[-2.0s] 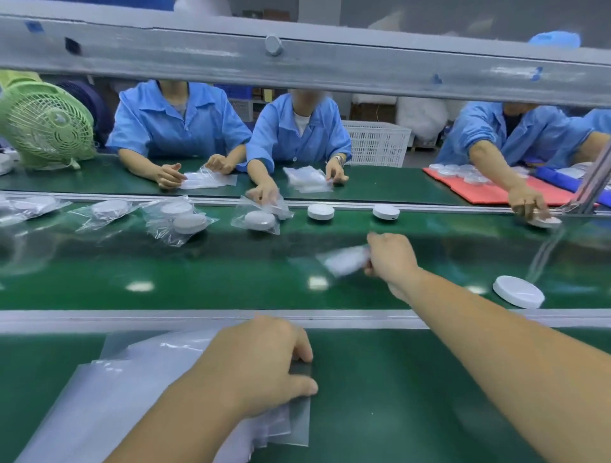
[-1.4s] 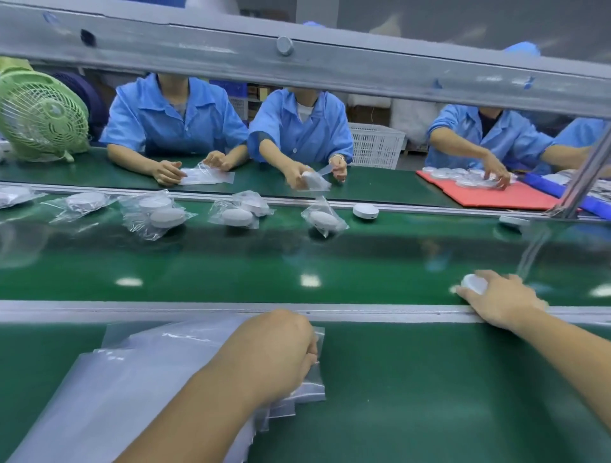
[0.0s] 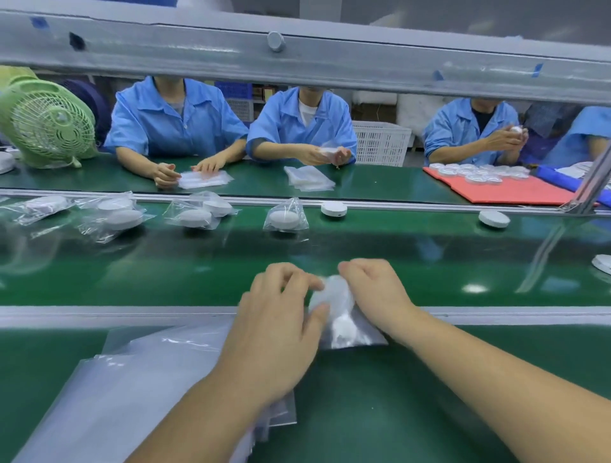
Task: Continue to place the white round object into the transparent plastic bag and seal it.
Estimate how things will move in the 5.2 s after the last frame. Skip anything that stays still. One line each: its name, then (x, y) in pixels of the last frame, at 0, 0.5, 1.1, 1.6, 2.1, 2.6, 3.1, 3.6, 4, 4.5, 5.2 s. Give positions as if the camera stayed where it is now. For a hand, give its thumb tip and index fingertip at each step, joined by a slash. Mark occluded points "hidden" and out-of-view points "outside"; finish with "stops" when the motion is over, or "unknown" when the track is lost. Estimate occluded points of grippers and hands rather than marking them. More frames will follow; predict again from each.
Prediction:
white round object: (334, 304) (308, 230) stops
white round object: (603, 263) (603, 263) (603, 263) (603, 263) (603, 263) (603, 263) (603, 263) (603, 263) (603, 263) (603, 263) (456, 257)
transparent plastic bag: (344, 320) (306, 231) stops
transparent plastic bag: hidden hidden (337, 365) (337, 365) (337, 365) (337, 365) (337, 365) (337, 365) (337, 365) (337, 365) (337, 353)
left hand: (330, 303)/(329, 287) (294, 359)/(299, 355) (334, 342)/(322, 348) (346, 361)/(336, 333) (345, 358)/(336, 334) (346, 360)/(337, 334) (349, 361)/(338, 342) (348, 360)/(339, 337) (347, 360)/(340, 336) (346, 356)/(343, 336) (337, 344)/(340, 340)
right hand: (340, 265)/(361, 290) (327, 249)/(325, 263) (407, 283)/(429, 312) (452, 278)/(427, 270) (438, 262)/(417, 274) (385, 288)/(407, 304) (418, 288)/(452, 303) (405, 287)/(421, 284) (409, 285)/(419, 290) (425, 274)/(426, 268) (470, 270)/(467, 254)

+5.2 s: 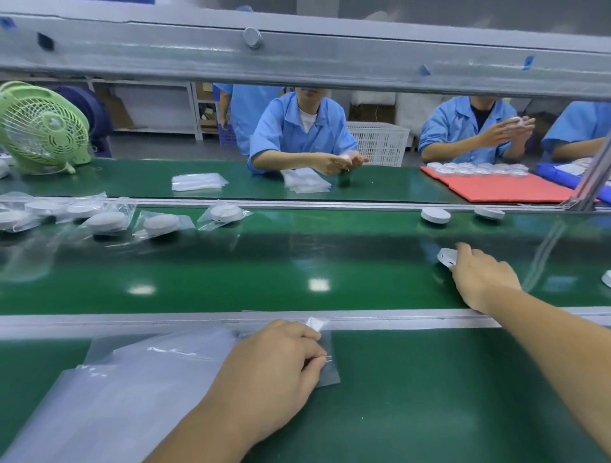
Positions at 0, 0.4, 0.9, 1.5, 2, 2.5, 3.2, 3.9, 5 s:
white round object: (450, 258) (399, 272) hidden hidden hidden (311, 265) (152, 224) stops
white round object: (607, 279) (607, 279) (607, 279) (607, 279) (607, 279) (607, 279) (607, 279) (607, 279) (336, 345)
transparent plastic bag: (323, 361) (311, 337) (318, 330) (323, 341) (330, 364) (318, 268) (160, 227) stops
transparent plastic bag: hidden hidden hidden hidden hidden hidden (290, 384) (305, 361) (298, 328)
left hand: (326, 350)/(331, 346) (311, 329)/(309, 349) (320, 320)/(328, 322) (323, 321)/(330, 321) (342, 328)/(338, 294) (283, 332)/(267, 315) (284, 352)/(276, 357) (305, 347)/(294, 355) (298, 318)/(304, 325)
right hand: (467, 270)/(463, 254) (414, 276)/(399, 255) (380, 328)/(349, 305) (390, 321)/(358, 301) (355, 321)/(346, 315) (351, 236)/(347, 251) (314, 304)/(309, 313) (338, 309)/(331, 303) (365, 330)/(340, 316)

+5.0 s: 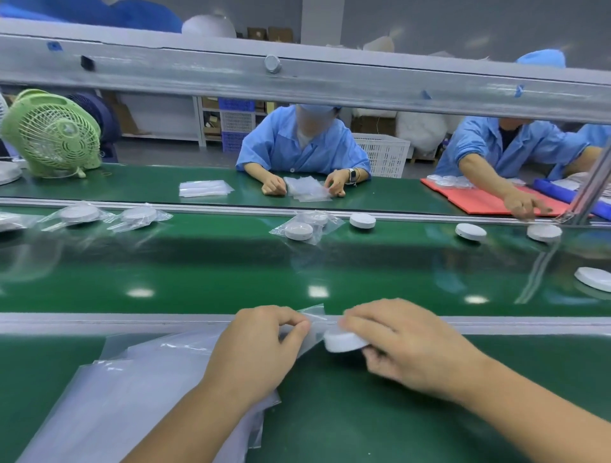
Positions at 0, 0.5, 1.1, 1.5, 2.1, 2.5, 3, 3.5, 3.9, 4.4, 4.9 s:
white round object: (346, 339) (334, 323) (328, 298) (319, 266) (278, 224) stops
white round object: (595, 279) (595, 279) (595, 279) (595, 279) (595, 279) (595, 279) (595, 279) (595, 279) (595, 279) (452, 271) (434, 262)
transparent plastic bag: (307, 327) (308, 328) (322, 328) (325, 272) (278, 219) stops
transparent plastic bag: hidden hidden hidden hidden hidden (280, 370) (301, 371) (334, 385) (344, 379) (349, 358) (355, 349)
left hand: (305, 321)/(310, 327) (306, 314)/(313, 320) (326, 311)/(326, 295) (294, 331)/(280, 312) (297, 350)/(291, 331) (286, 374)/(270, 365) (301, 366)/(296, 368) (340, 386)/(334, 381) (353, 380)/(343, 380) (351, 361)/(345, 371) (351, 367)/(348, 375)
right hand: (368, 333)/(344, 319) (367, 327)/(345, 303) (329, 321)/(323, 301) (352, 242)/(355, 265) (313, 278)/(306, 281) (326, 348)/(322, 345) (335, 346)/(331, 346) (353, 345)/(334, 326) (399, 309)/(388, 292) (440, 283)/(448, 264) (441, 275)/(441, 263)

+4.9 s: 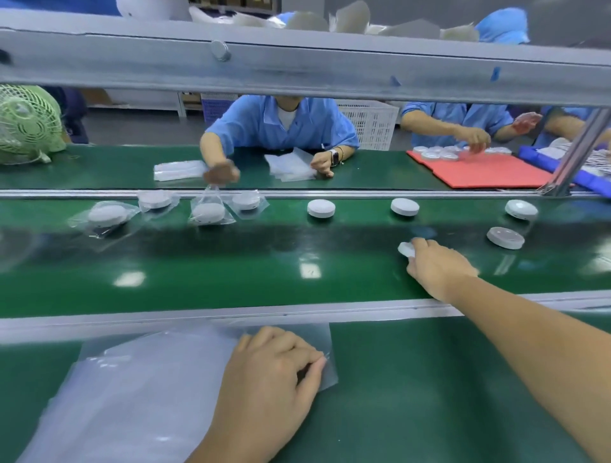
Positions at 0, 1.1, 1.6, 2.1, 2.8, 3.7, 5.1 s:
white round object: (409, 250) (277, 358) (303, 220) (273, 209) stops
white round object: (505, 238) (505, 238) (505, 238) (505, 238) (505, 238) (387, 237) (315, 345)
transparent plastic bag: (320, 353) (305, 361) (301, 224) (273, 212) stops
transparent plastic bag: hidden hidden hidden (259, 371) (296, 368) (296, 340) (257, 344)
left hand: (323, 361)/(322, 366) (306, 313)/(303, 305) (240, 424)/(232, 397) (285, 357)/(285, 346) (299, 379)/(302, 377) (303, 378)/(305, 378) (279, 347)/(287, 350)
right hand: (419, 257)/(420, 245) (313, 333)/(308, 324) (331, 228)/(323, 233) (322, 279)/(319, 286) (341, 296)/(338, 307) (378, 246)/(387, 241) (359, 340)/(334, 326)

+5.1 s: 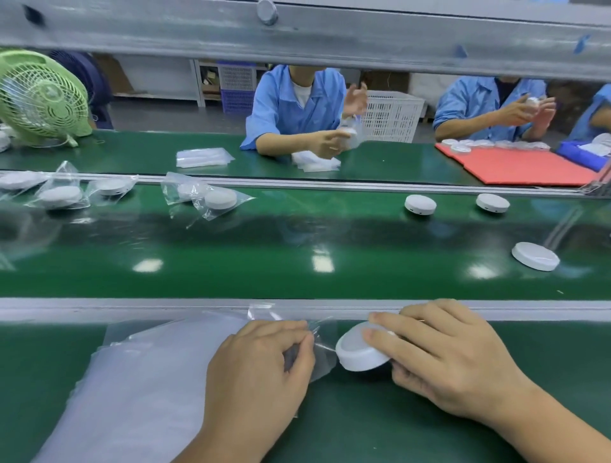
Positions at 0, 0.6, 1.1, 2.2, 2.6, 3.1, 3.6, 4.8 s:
white round object: (363, 347) (347, 336) (331, 285) (295, 202) stops
white round object: (536, 256) (536, 256) (536, 256) (387, 286) (327, 359) (320, 296) (139, 209) (139, 209)
transparent plastic bag: (304, 344) (333, 354) (338, 291) (297, 202) stops
transparent plastic bag: hidden hidden hidden (301, 352) (340, 373) (328, 299) (138, 209) (138, 209)
transparent plastic bag: hidden hidden hidden hidden hidden hidden (296, 360) (310, 360)
left hand: (310, 344)/(318, 348) (364, 378)/(354, 319) (311, 326)/(307, 296) (313, 350)/(314, 353) (350, 362)/(351, 328) (312, 321)/(305, 308) (310, 356)/(305, 351) (319, 369)/(322, 351)
right hand: (395, 341)/(370, 325) (375, 338)/(366, 317) (336, 257)/(357, 279) (402, 291)/(388, 271) (361, 349)/(355, 335) (331, 248)/(347, 285) (318, 230)/(308, 254) (360, 296)/(333, 328)

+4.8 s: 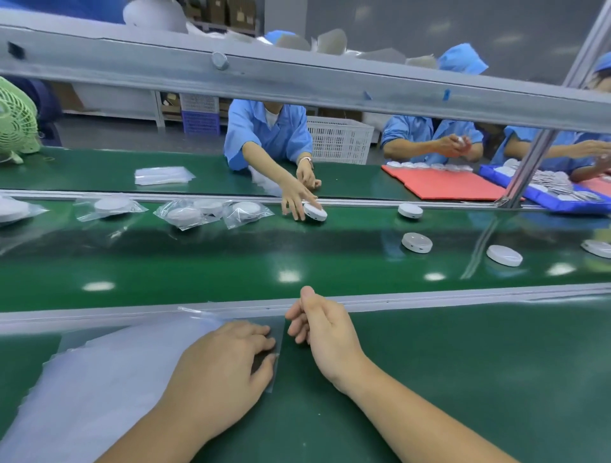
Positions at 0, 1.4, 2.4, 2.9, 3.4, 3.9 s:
white round object: (416, 242) (374, 240) (270, 315) (249, 308) (274, 225) (265, 218)
transparent plastic bag: (265, 348) (258, 331) (245, 317) (260, 330) (275, 230) (265, 216)
left hand: (273, 355)/(277, 342) (266, 339)/(271, 349) (266, 309)/(272, 298) (257, 293)/(262, 279) (266, 334)/(268, 314) (257, 338)/(259, 340)
right hand: (306, 287)/(285, 318) (374, 248)/(386, 235) (291, 315)/(274, 302) (266, 294)/(287, 311) (291, 222)/(283, 223) (319, 255)/(316, 258)

